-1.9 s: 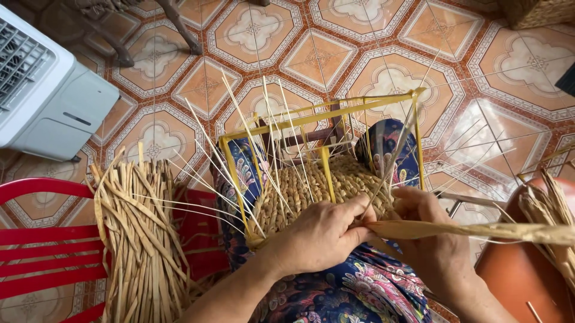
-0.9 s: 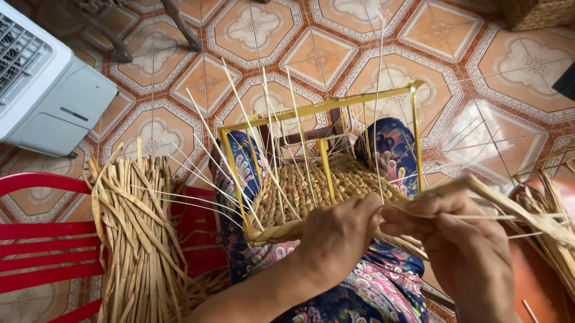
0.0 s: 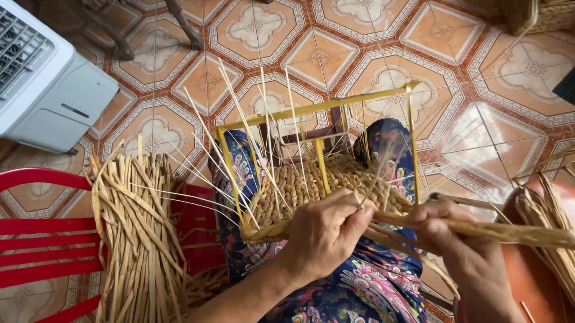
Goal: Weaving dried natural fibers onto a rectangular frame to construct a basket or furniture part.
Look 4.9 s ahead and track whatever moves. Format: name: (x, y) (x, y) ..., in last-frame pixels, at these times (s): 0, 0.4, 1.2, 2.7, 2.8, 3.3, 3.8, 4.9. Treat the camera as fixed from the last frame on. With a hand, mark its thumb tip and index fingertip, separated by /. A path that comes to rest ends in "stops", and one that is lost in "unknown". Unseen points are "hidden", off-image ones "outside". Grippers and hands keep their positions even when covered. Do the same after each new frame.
dried fiber weaving strands: (467, 229) (461, 221) (451, 223) (474, 215) (466, 208) (438, 254) (410, 244) (468, 188)
left hand: (369, 210)/(370, 212) (371, 221)/(351, 218) (383, 219)/(378, 214) (388, 204)/(381, 203) (388, 208)/(382, 207) (377, 218)/(366, 203) (393, 206)/(393, 201) (395, 199)/(390, 198)
right hand: (425, 224)/(416, 211) (432, 237)/(431, 222) (426, 244)/(425, 220) (441, 221)/(428, 216) (429, 210)/(419, 201) (418, 214)/(416, 202) (426, 261)/(421, 237) (443, 213)/(432, 204)

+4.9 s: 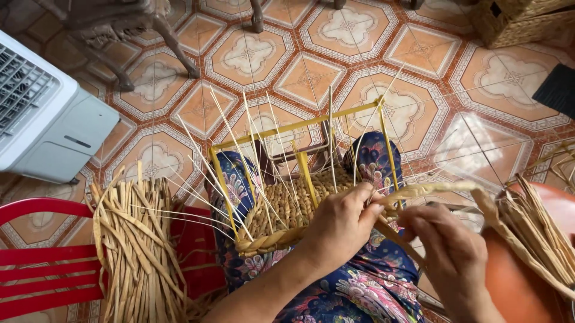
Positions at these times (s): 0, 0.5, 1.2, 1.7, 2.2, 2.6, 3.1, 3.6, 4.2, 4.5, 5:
dried fiber weaving strands: (445, 190) (449, 190) (438, 200) (452, 200) (467, 143) (427, 216) (425, 226) (449, 205) (404, 224) (398, 224) (440, 202)
left hand: (378, 204)/(374, 204) (379, 210)/(374, 206) (376, 217)/(373, 218) (380, 214)/(377, 215) (387, 207)/(377, 217) (381, 202)/(383, 203) (385, 207)/(387, 205) (395, 218)/(377, 205) (378, 198)/(369, 208) (381, 200)/(374, 209) (366, 235)/(378, 220)
right hand: (425, 216)/(415, 208) (421, 219)/(409, 211) (462, 225)/(450, 221) (455, 230)/(445, 231) (413, 183)/(402, 173) (417, 218)/(411, 212) (420, 240)/(415, 219) (418, 234)/(420, 214) (397, 193)/(393, 175) (397, 201)/(389, 181) (415, 208)/(414, 199)

